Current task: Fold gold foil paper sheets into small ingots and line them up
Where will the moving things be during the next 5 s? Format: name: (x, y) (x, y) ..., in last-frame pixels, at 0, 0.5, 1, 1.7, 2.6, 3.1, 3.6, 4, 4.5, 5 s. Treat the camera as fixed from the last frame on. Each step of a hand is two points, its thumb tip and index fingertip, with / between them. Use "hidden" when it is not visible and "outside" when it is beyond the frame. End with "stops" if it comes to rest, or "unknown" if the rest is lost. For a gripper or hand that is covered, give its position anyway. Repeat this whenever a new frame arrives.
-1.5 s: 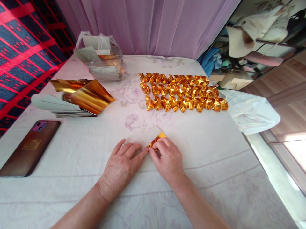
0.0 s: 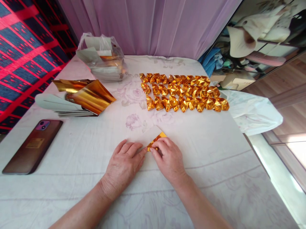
right hand: (153, 146)/(152, 148) (151, 147)/(152, 148) (157, 149)/(153, 150) (156, 149)/(153, 150) (155, 147)/(149, 149) (154, 149)/(147, 147) (155, 156)/(150, 149) stops

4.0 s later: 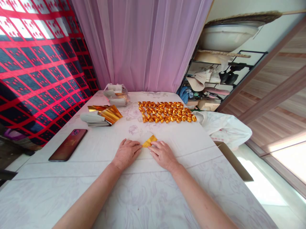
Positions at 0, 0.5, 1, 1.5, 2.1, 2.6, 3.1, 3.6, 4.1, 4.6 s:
left hand: (140, 150)/(142, 147) (142, 153)/(142, 148) (141, 152)/(142, 147) (141, 154)/(143, 148) (140, 154)/(142, 147) (140, 152)/(142, 148) (139, 153)/(142, 148) (139, 152)/(142, 148) (140, 153)/(142, 146) (143, 155)/(147, 149)

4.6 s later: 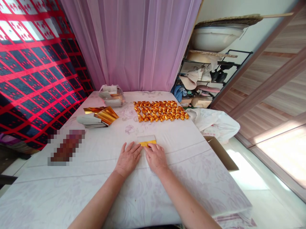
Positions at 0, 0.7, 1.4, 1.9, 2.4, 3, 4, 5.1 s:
left hand: (139, 153)/(143, 147) (143, 153)/(145, 147) (144, 146)/(145, 145) (142, 147)/(144, 145) (142, 151)/(143, 147) stops
right hand: (147, 152)/(143, 147) (151, 153)/(145, 148) (153, 149)/(150, 146) (152, 148)/(150, 149) (149, 156)/(148, 156) (151, 151)/(152, 155) stops

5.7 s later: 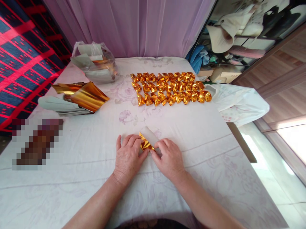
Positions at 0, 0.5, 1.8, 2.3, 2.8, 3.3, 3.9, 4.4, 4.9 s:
gold foil paper sheet: (148, 141) (148, 141) (147, 141) (147, 141) (148, 141) (147, 140) (151, 140) (152, 143) (152, 147)
left hand: (146, 148)/(143, 143) (145, 148)/(144, 144) (141, 148)/(143, 143) (135, 145)/(143, 138) (137, 145)/(142, 137) (135, 149)/(142, 138) (140, 149)/(144, 141) (143, 145)/(146, 142) (144, 149)/(148, 146)
right hand: (154, 149)/(155, 149) (159, 149)/(155, 151) (157, 149)/(153, 150) (156, 150)/(153, 150) (155, 150)/(152, 148) (155, 148)/(152, 147) (162, 143)/(158, 142) (164, 144)/(157, 141) (162, 147)/(155, 143)

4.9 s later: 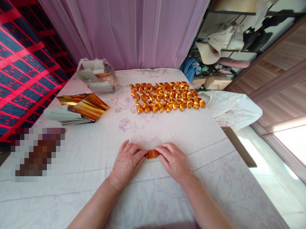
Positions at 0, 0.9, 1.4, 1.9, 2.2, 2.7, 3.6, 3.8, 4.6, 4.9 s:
left hand: (144, 156)/(147, 153) (143, 156)/(145, 157) (141, 153)/(142, 155) stops
right hand: (161, 153)/(154, 150) (160, 154)/(159, 157) (160, 150)/(159, 155) (160, 150)/(159, 154) (160, 150)/(159, 154) (159, 150)/(159, 154) (155, 154)/(156, 153) (153, 153)/(156, 153) (161, 154)/(157, 153) (164, 153)/(157, 154)

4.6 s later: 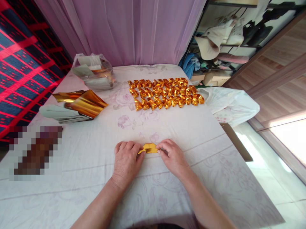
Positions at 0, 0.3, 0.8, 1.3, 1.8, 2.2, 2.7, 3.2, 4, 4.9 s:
left hand: (143, 151)/(142, 150) (139, 150)/(142, 150) (136, 150)/(143, 150) (140, 152)/(141, 149) (138, 150)/(142, 150) (138, 149)/(142, 148) (151, 160)/(146, 147) (143, 153)/(146, 146) (146, 151)/(147, 145) (147, 159)/(150, 156)
right hand: (160, 150)/(156, 150) (163, 150)/(156, 150) (167, 152)/(156, 150) (167, 147)/(162, 141) (166, 149)/(161, 141) (165, 149)/(159, 144) (163, 148)/(157, 141) (159, 149)/(155, 143) (165, 153)/(154, 145) (162, 154)/(151, 150)

